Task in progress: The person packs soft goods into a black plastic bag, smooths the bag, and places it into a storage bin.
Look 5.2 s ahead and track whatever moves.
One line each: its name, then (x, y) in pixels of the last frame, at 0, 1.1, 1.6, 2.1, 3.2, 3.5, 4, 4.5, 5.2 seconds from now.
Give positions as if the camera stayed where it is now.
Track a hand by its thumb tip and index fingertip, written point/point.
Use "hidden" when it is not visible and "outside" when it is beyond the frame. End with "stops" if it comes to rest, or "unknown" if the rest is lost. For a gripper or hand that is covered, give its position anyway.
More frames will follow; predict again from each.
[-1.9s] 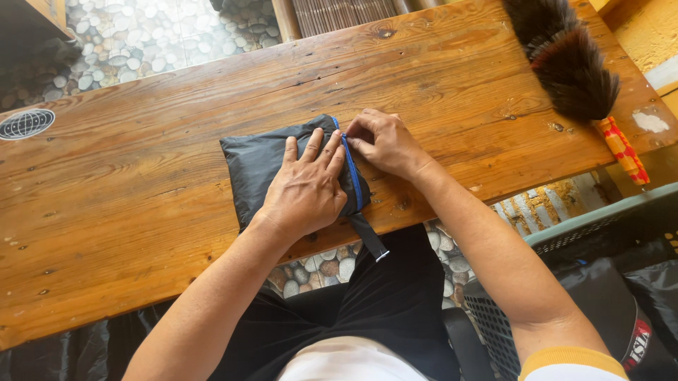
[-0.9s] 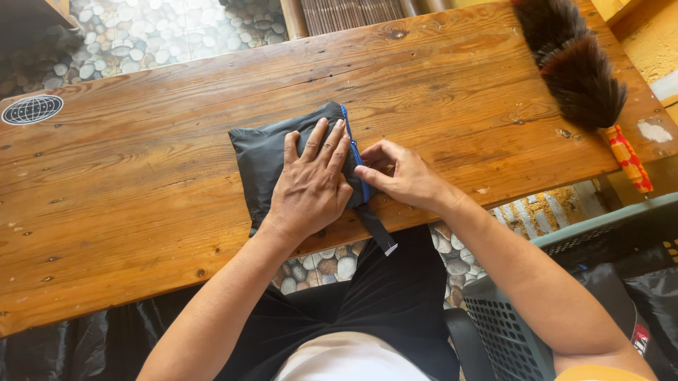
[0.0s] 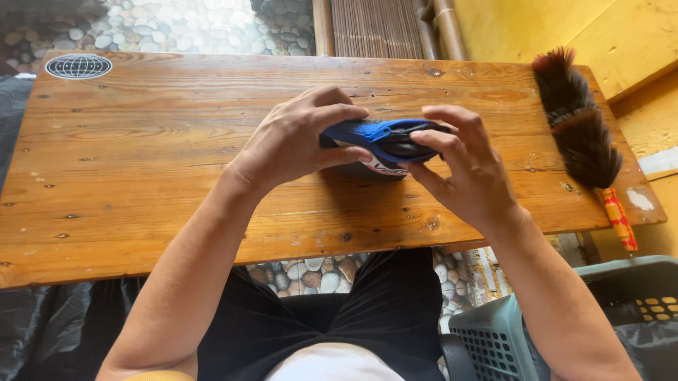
black pouch with blue zipper: (373, 150) (355, 161) (358, 166) (360, 168) (349, 165) (351, 167) (349, 166) stops
left hand: (368, 158)/(368, 113) (366, 165)/(354, 130) (370, 165)/(367, 138) (367, 166)/(363, 140) (367, 146)/(361, 133) (366, 146)/(361, 130) (362, 147)/(361, 125) (366, 143)/(372, 116) (358, 130)/(367, 116)
right hand: (404, 161)/(414, 136) (387, 163)/(392, 126) (405, 152)/(389, 134) (405, 151)/(405, 123) (375, 148)/(382, 122) (381, 135)/(391, 132) (381, 134)/(382, 126) (378, 127)/(380, 129) (352, 144)/(376, 127)

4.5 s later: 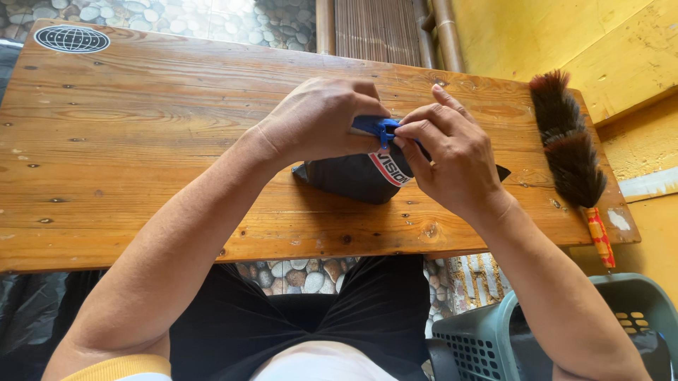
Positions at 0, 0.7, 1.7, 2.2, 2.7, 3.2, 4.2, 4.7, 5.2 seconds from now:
black pouch with blue zipper: (362, 167) (360, 168) (360, 166) (359, 166) (347, 208) (364, 165) (353, 179) stops
left hand: (382, 147)/(389, 121) (374, 133)/(384, 120) (381, 136)/(380, 118) (382, 134)/(380, 118) (366, 158)/(365, 146) (390, 134)/(386, 117) (375, 141)/(377, 125) (385, 144)/(375, 129) (379, 149)/(375, 130)
right hand: (399, 133)/(399, 135) (372, 147)/(396, 132) (403, 117)/(415, 124) (396, 144)/(399, 132) (381, 162)/(386, 156) (407, 135)/(415, 137) (373, 145)/(392, 132) (378, 133)/(394, 134) (397, 125)/(407, 141)

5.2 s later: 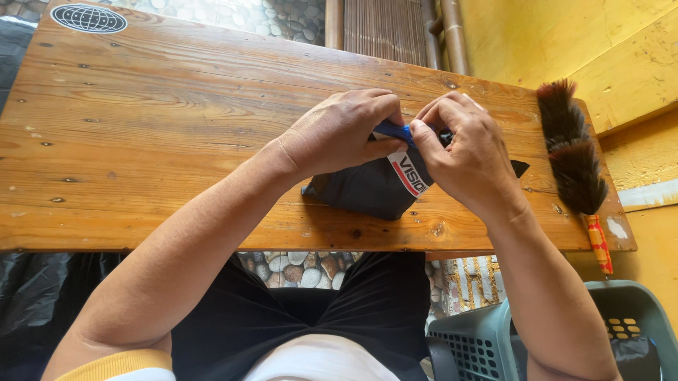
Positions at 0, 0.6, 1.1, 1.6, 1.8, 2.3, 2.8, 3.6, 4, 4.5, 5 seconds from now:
black pouch with blue zipper: (371, 178) (372, 176) (372, 183) (374, 193) (372, 194) (373, 193) (372, 195) (370, 192) (377, 183) (387, 161) (386, 172)
left hand: (397, 146)/(395, 127) (394, 144)/(389, 127) (392, 155)/(389, 133) (394, 164)/(390, 140) (393, 165)/(391, 139) (396, 164)/(389, 141) (394, 168)/(387, 142) (388, 161)/(381, 145) (392, 155)/(383, 139) (392, 153)/(379, 133) (395, 186)/(384, 136)
right hand: (418, 123)/(426, 139) (407, 152)/(411, 135) (403, 174)/(407, 145) (410, 142)/(416, 150) (412, 140)/(421, 153) (410, 134)/(413, 147) (407, 140)/(413, 145) (421, 139)/(432, 149) (433, 142)/(445, 154) (418, 179)/(433, 153) (408, 177)/(419, 153)

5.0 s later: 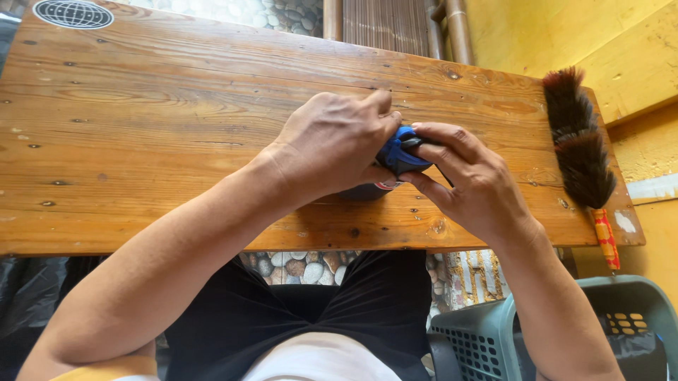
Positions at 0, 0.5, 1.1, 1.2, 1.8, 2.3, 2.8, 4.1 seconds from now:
left hand: (390, 186)/(378, 134) (392, 178)/(374, 144) (394, 175)/(383, 146) (393, 170)/(383, 146) (384, 160)/(373, 152) (395, 156)/(372, 151) (394, 156)/(371, 153) (367, 165)/(369, 123)
right hand: (403, 177)/(414, 152) (407, 173)/(416, 147) (407, 164)/(405, 155) (406, 160)/(403, 150) (408, 159)/(407, 145) (406, 156)/(406, 144) (385, 164)/(400, 163) (408, 177)/(416, 138)

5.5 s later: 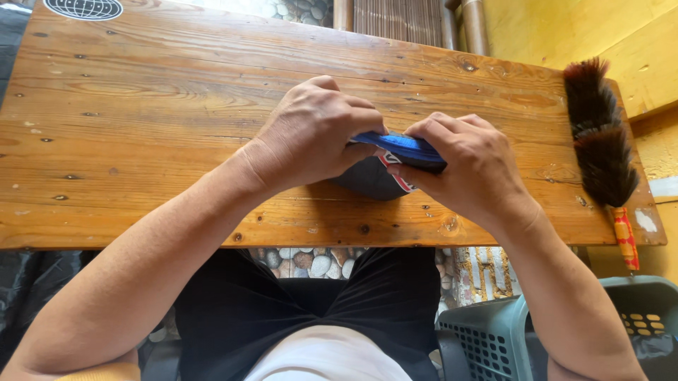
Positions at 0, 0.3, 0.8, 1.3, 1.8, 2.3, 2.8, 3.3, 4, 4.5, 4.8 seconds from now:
black pouch with blue zipper: (381, 167) (374, 157) (397, 124) (379, 150) (374, 152) (395, 139) (378, 137) (374, 138) (412, 134) (409, 178) (413, 172)
feather duster with orange handle: (604, 159) (604, 159) (604, 159) (604, 159) (604, 159) (604, 159) (541, 150) (463, 145) (512, 134) (525, 159) (540, 139)
left hand: (385, 153)/(373, 139) (362, 174)/(375, 101) (371, 113)/(361, 81) (384, 106)/(352, 100) (396, 142)/(403, 114) (393, 117)/(379, 85) (368, 123)/(326, 102) (362, 127)/(331, 117) (385, 155)/(378, 87) (382, 179)/(380, 184) (372, 168)/(406, 165)
right hand: (389, 168)/(409, 141) (391, 161)/(403, 138) (417, 141)/(431, 118) (403, 150)/(414, 164) (423, 160)/(432, 132) (605, 214)/(639, 203) (545, 207)/(561, 197) (494, 238)/(493, 199) (527, 189)/(517, 177) (545, 221)/(545, 195) (542, 191)/(553, 171)

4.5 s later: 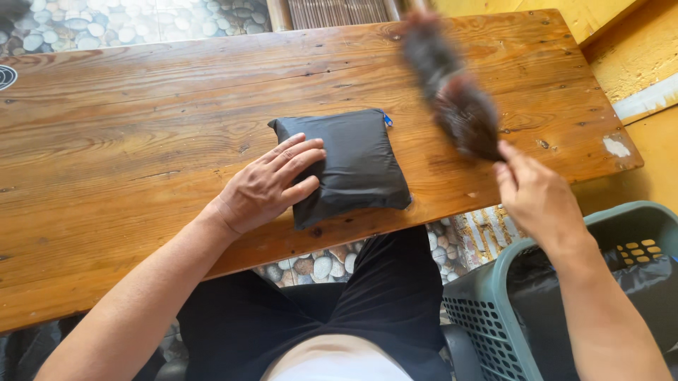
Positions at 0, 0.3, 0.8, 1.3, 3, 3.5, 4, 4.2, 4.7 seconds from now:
black pouch with blue zipper: (341, 167) (343, 161) (419, 135) (629, 291) hidden hidden hidden hidden hidden
feather duster with orange handle: (464, 114) (482, 88) (517, 112) (517, 112) hidden hidden hidden hidden hidden
left hand: (310, 177)/(310, 182) (298, 168)/(330, 156) (397, 177)/(386, 146) (598, 288)/(588, 285) (138, 312)/(152, 306) (39, 347)/outside (50, 334)/(6, 335) (28, 343)/(9, 338) outside
right hand: (499, 173)/(496, 145) (499, 140)/(505, 117) (475, 178)/(489, 125) outside unknown

